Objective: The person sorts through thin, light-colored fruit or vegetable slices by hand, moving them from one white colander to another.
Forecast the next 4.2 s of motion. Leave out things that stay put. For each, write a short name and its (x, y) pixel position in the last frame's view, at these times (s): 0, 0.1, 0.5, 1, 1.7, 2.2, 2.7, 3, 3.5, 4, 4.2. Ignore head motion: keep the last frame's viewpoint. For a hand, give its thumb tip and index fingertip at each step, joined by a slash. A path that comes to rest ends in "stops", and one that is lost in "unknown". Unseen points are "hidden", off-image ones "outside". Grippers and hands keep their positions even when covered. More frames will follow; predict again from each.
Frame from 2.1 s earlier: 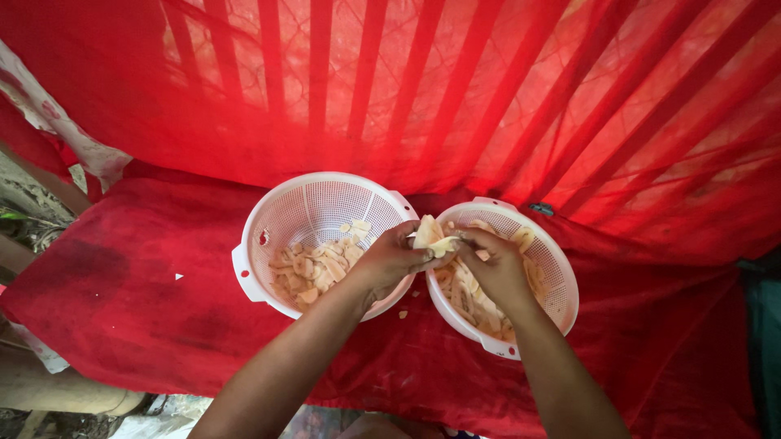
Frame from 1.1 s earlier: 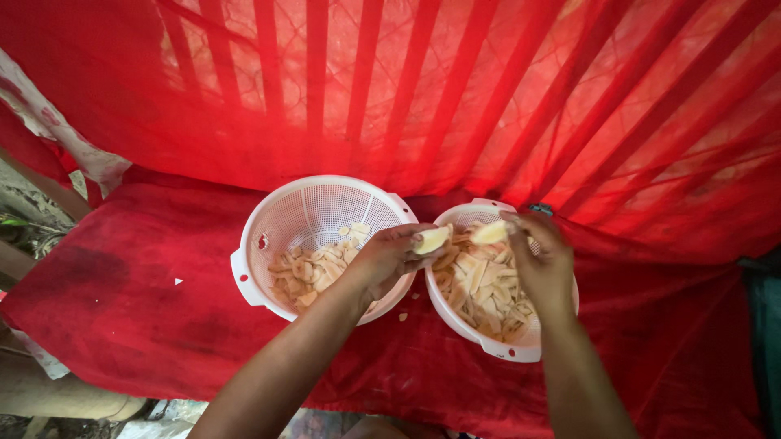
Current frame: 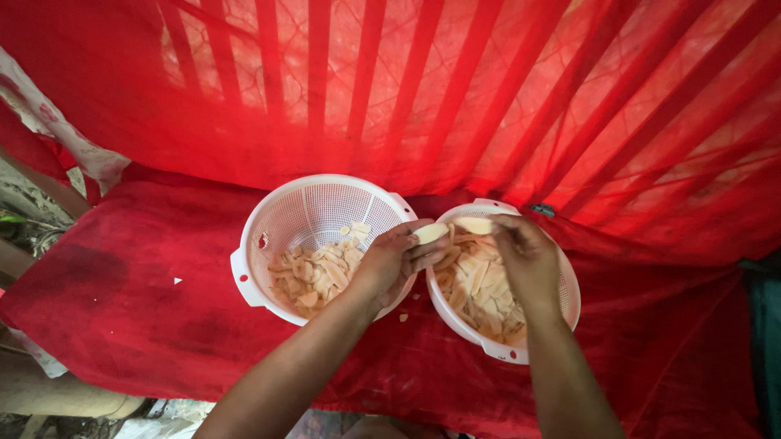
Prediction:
bunch of pale slices: (430, 233) (426, 233) (429, 239) (439, 229) (448, 232) (439, 227) hidden hidden hidden hidden hidden
bunch of pale slices: hidden hidden hidden hidden hidden hidden hidden hidden (371, 245) (413, 240) (408, 232)
left hand: (409, 235)/(430, 225) (409, 231)/(429, 223) (417, 239)/(431, 232) (436, 221)/(450, 209) (442, 242)/(450, 227) (429, 226)/(441, 221) (382, 284)/(369, 284) (361, 324)/(351, 279) (366, 255)/(369, 248) (402, 242)/(421, 232) (402, 236)/(417, 223)
right hand: (495, 232)/(494, 220) (510, 226)/(508, 216) (478, 250)/(472, 233) (449, 230)/(450, 217) (450, 239)/(450, 228) (524, 228)/(517, 228) (510, 233)/(507, 234) (500, 260)/(502, 237) (476, 262)/(469, 246) (445, 243)/(439, 227) (503, 227)/(498, 217)

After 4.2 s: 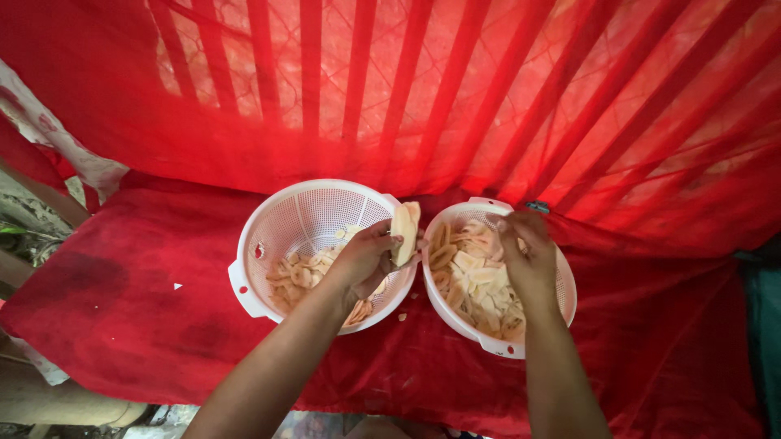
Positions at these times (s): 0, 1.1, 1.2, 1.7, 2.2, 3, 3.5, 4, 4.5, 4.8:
bunch of pale slices: (405, 232) (419, 230) (417, 234) (426, 238) (421, 242) (427, 246) (425, 237) (427, 244) (433, 251) (429, 260)
left hand: (399, 236)/(414, 222) (416, 258)/(425, 229) (417, 258)/(425, 231) (420, 249)/(428, 230) (401, 245)/(424, 227) (418, 254)/(430, 228) (417, 252)/(423, 222) (419, 257)/(428, 225) (427, 267)/(437, 238) (430, 266)/(439, 242)
right hand: (500, 225)/(494, 215) (424, 267)/(424, 240) (428, 264)/(424, 238) (432, 274)/(432, 244) (502, 237)/(504, 216) (510, 224)/(506, 213) (427, 273)/(425, 252) (482, 230)/(476, 219) (444, 279)/(434, 257) (444, 271)/(433, 250)

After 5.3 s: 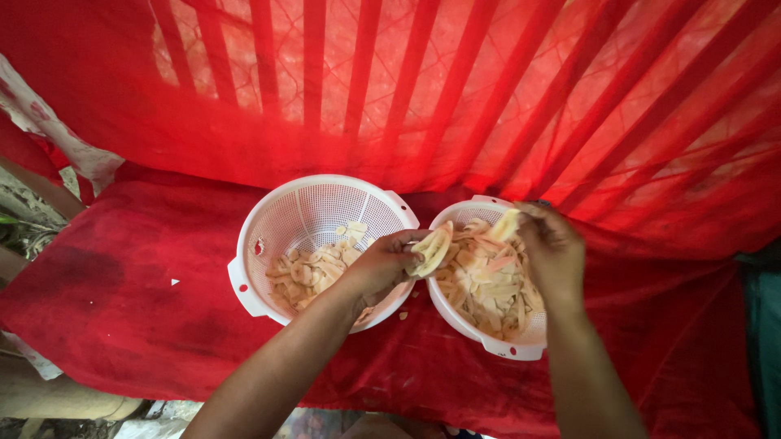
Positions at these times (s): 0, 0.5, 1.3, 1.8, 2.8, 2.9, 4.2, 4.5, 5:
bunch of pale slices: hidden hidden hidden hidden hidden hidden (375, 236) (390, 225) (405, 222)
left hand: (421, 258)/(434, 238) (419, 249)/(435, 236) (441, 271)/(453, 251) (428, 269)/(440, 252) (345, 300)/(360, 293) (337, 297)/(353, 284) (368, 228)/(375, 209) (374, 220)/(380, 200) (388, 216)/(396, 201)
right hand: (522, 219)/(521, 207) (439, 278)/(431, 262) (443, 272)/(435, 244) (528, 238)/(522, 215) (499, 257)/(498, 247) (501, 257)/(498, 247) (475, 213)/(471, 203) (433, 260)/(429, 227) (414, 255)/(405, 231)

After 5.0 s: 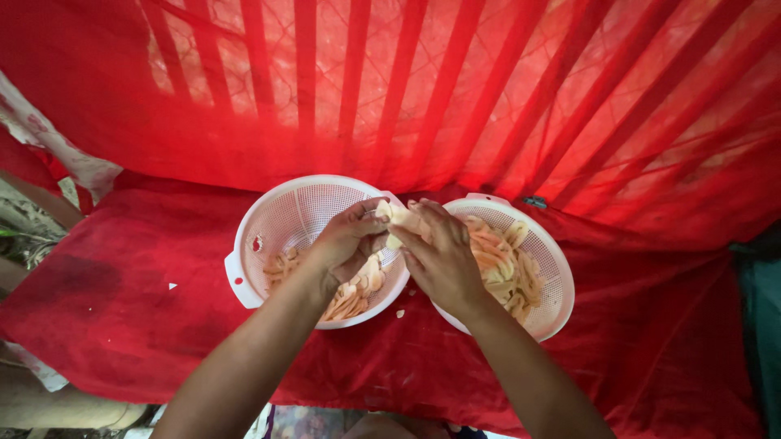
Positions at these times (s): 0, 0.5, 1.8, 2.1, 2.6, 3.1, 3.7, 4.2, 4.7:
bunch of pale slices: (398, 221) (396, 222) (412, 225) (423, 233) (463, 241) hidden hidden hidden hidden
bunch of pale slices: hidden hidden hidden hidden hidden hidden hidden (339, 250) (367, 234)
left hand: (381, 216)/(389, 201) (381, 220)/(388, 204) (407, 229)/(419, 218) (419, 229)/(430, 229) (462, 251)/(454, 241) (386, 262)/(393, 253) (321, 309)/(334, 290) (335, 246)/(337, 235) (362, 225)/(368, 223)
right hand: (407, 253)/(397, 229) (512, 212)/(512, 194) (434, 249)/(436, 236) (437, 240)/(435, 231) (528, 225)/(530, 214) (535, 243)/(532, 234) (436, 278)/(432, 267) (412, 264)/(407, 252) (385, 228)/(385, 218)

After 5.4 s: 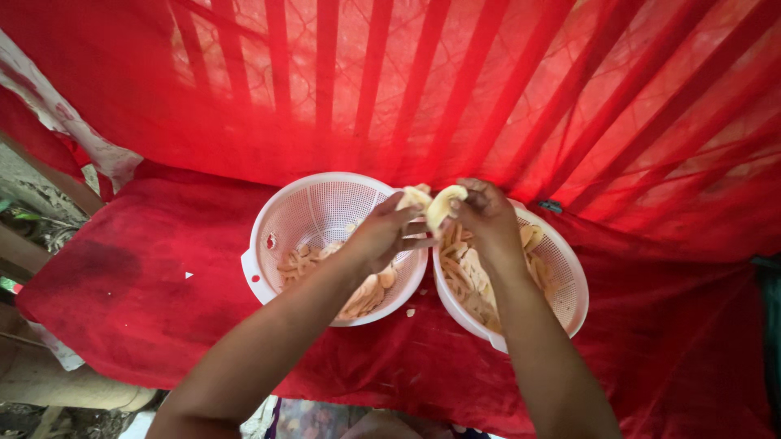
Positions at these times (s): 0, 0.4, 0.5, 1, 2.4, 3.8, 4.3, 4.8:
bunch of pale slices: (430, 205) (472, 206) (477, 206) (488, 222) hidden hidden hidden hidden
bunch of pale slices: hidden hidden hidden hidden hidden (364, 241) (376, 229) (383, 228)
left hand: (419, 205)/(426, 190) (456, 205)/(463, 201) (464, 205)/(469, 205) (487, 225)/(488, 216) (370, 291)/(370, 262) (359, 219)/(370, 224) (367, 216)/(376, 214) (370, 217)/(379, 215)
right hand: (455, 202)/(458, 184) (499, 199)/(503, 181) (505, 198)/(510, 180) (579, 233)/(578, 212) (548, 240)/(544, 240) (382, 257)/(376, 234) (394, 238)/(390, 219) (415, 231)/(417, 222)

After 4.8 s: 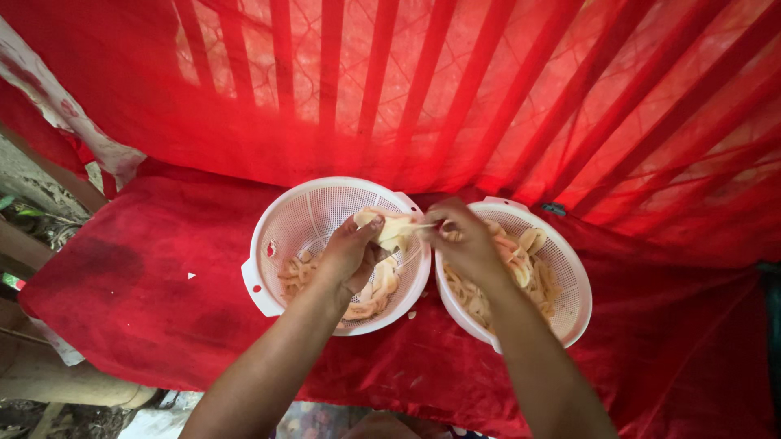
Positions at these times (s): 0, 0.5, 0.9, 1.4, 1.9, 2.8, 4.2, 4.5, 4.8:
bunch of pale slices: (389, 229) (388, 226) (399, 229) (396, 226) (395, 228) (395, 236) (399, 233) (394, 232) (407, 239)
left hand: (377, 217)/(385, 215) (371, 218)/(382, 216) (383, 219)/(394, 212) (373, 221)/(385, 214) (373, 218)/(386, 214) (386, 226)/(397, 221) (401, 233)/(398, 221) (398, 232)/(395, 219) (406, 249)/(407, 223)
right hand: (422, 233)/(424, 223) (457, 248)/(457, 228) (428, 254)/(420, 244) (490, 266)/(497, 266) (426, 249)/(421, 242) (406, 253)/(410, 239) (447, 240)/(434, 228) (480, 235)/(475, 220) (428, 235)/(425, 223)

